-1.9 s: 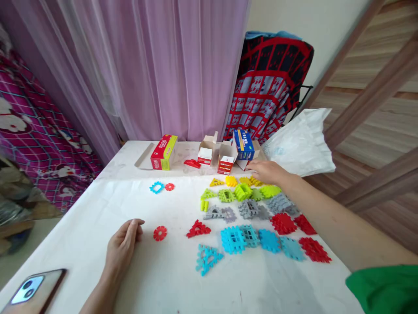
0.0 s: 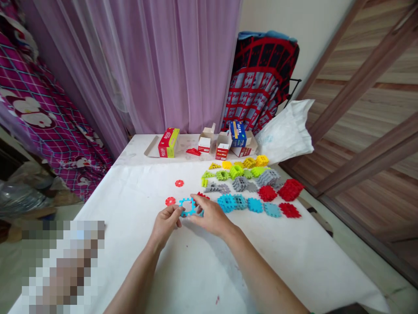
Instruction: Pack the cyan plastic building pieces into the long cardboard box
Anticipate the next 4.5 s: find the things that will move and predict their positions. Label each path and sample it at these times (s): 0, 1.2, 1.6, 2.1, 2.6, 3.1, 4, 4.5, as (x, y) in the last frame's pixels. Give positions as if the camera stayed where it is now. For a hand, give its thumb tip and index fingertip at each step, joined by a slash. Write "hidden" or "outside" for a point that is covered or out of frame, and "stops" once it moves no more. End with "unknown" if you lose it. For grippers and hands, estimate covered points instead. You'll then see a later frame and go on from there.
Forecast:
cyan square frame piece: (187, 207) (228, 201) (228, 201) hidden hidden hidden hidden hidden
red round gear piece: (180, 183) (180, 183) (180, 183) (180, 183) (180, 183) (171, 202) (171, 201) (188, 188)
red round gear piece: (170, 201) (170, 201) (170, 201) (170, 201) (170, 201) (170, 201) (171, 203) (188, 189)
left hand: (185, 206)/(183, 214) (187, 212)/(190, 218) (181, 208)/(184, 215) (148, 200)/(158, 204) (134, 197)/(147, 200) (135, 197)/(148, 200) (137, 197)/(148, 200) (139, 197)/(148, 199)
right hand: (191, 217)/(189, 197) (225, 206)/(236, 201) (230, 205)/(232, 201) (190, 196)/(187, 192) (181, 185)/(180, 183) (173, 205)/(171, 202) (172, 207)/(171, 199) (189, 192)/(188, 186)

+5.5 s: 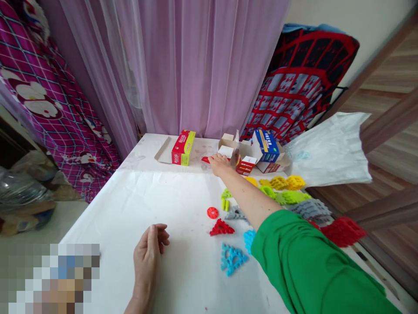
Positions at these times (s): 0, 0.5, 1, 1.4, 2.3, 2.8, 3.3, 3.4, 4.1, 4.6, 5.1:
red curved plastic piece: (206, 160) (207, 159) (207, 157) (210, 192) (214, 192) stops
left hand: (157, 224)/(166, 227) (163, 226)/(170, 230) (163, 226)/(171, 230) (163, 226)/(171, 229) (205, 198)/(201, 187) (204, 200)/(201, 192) (186, 232)/(183, 224) (185, 234)/(183, 227) (186, 236)/(186, 232) (182, 222)/(182, 214) (185, 201)/(178, 192)
right hand: (214, 164)/(209, 161) (210, 163)/(208, 157) (211, 159)/(210, 156) (219, 190)/(211, 188) (314, 232)/(307, 225) (322, 232)/(313, 225) (417, 271)/(403, 261) (416, 272)/(399, 261) (376, 257)/(369, 249) (369, 255)/(363, 244) (372, 255)/(367, 247)

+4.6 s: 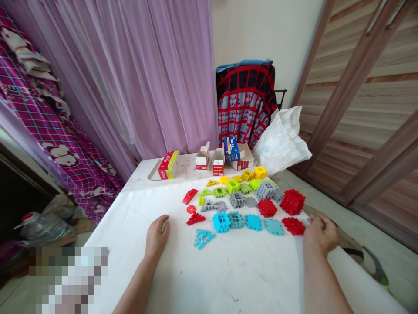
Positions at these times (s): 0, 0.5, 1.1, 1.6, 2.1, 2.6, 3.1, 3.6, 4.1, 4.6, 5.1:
left hand: (167, 221)/(169, 217) (171, 206)/(166, 201) (170, 199)/(165, 194) (170, 209)/(165, 200) (170, 209)/(166, 200) (169, 209)/(166, 202) (169, 208)/(166, 202) (169, 208)/(166, 202) (169, 209)/(166, 202) stops
right hand: (314, 218)/(312, 211) (315, 217)/(316, 213) (314, 216)/(315, 212) (314, 215)/(316, 212) (316, 216)/(319, 212) (315, 215)/(317, 211) (319, 209)/(317, 209) (285, 233)/(273, 237) (253, 240)/(250, 251) (270, 211)/(266, 221) (289, 197)/(282, 207)

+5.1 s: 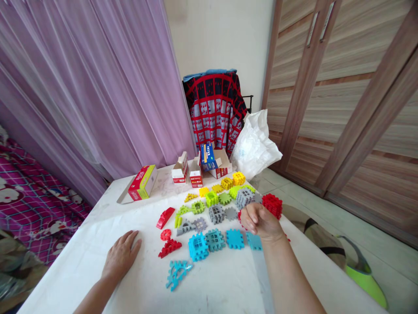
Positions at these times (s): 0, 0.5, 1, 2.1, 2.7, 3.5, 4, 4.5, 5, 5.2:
long blue cardboard box: (208, 156) (208, 156) (211, 155) (191, 148) (132, 190) (127, 262) (103, 260) (111, 248) (110, 251) (120, 247)
left hand: (137, 239)/(137, 232) (182, 189)/(181, 188) (216, 167)/(219, 154) (193, 141)/(190, 140) (119, 179)/(117, 179) (118, 311)/(123, 281) (113, 277)/(113, 279) (125, 256)/(124, 248) (96, 289)/(94, 297) (119, 278)/(119, 280)
right hand: (260, 211)/(257, 222) (265, 208)/(260, 219) (282, 186)/(279, 196) (269, 186)/(266, 195) (265, 187)/(263, 196) (242, 229)/(250, 240) (235, 253)/(239, 264) (230, 254)/(235, 264) (227, 256)/(232, 267) (227, 257)/(232, 267)

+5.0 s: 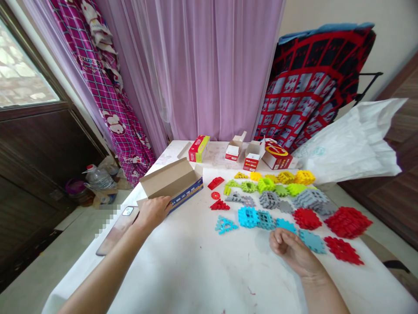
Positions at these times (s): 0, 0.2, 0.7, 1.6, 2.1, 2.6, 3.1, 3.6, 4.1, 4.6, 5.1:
long blue cardboard box: (175, 186) (182, 187) (183, 190) (187, 193) (186, 194) (186, 193) (185, 191) (187, 193) (196, 193) (192, 191) (189, 196)
left hand: (172, 204)/(169, 207) (186, 205)/(184, 206) (168, 206)/(174, 202) (184, 223)/(187, 220) (143, 194)/(143, 183) unknown

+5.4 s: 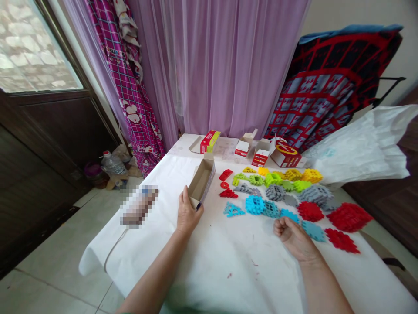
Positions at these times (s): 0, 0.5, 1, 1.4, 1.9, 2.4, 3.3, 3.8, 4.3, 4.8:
cyan triangular pieces: (233, 209) (233, 209) (233, 209) (233, 209) (233, 209) (233, 209) (231, 210) (231, 210) (230, 208) (223, 178)
left hand: (199, 204)/(186, 186) (199, 205)/(194, 189) (198, 206)/(194, 195) (201, 201)/(195, 193) (196, 202)/(189, 193) (196, 202)/(190, 193) (196, 203)/(191, 194) stops
right hand: (284, 218)/(283, 224) (285, 216)/(284, 220) (284, 216)/(282, 221) (284, 215)/(282, 223) (268, 211)/(265, 201) (256, 212)/(248, 191) (241, 212)/(237, 213) (239, 214)/(234, 215) (235, 207)/(231, 211) (224, 180)/(223, 180)

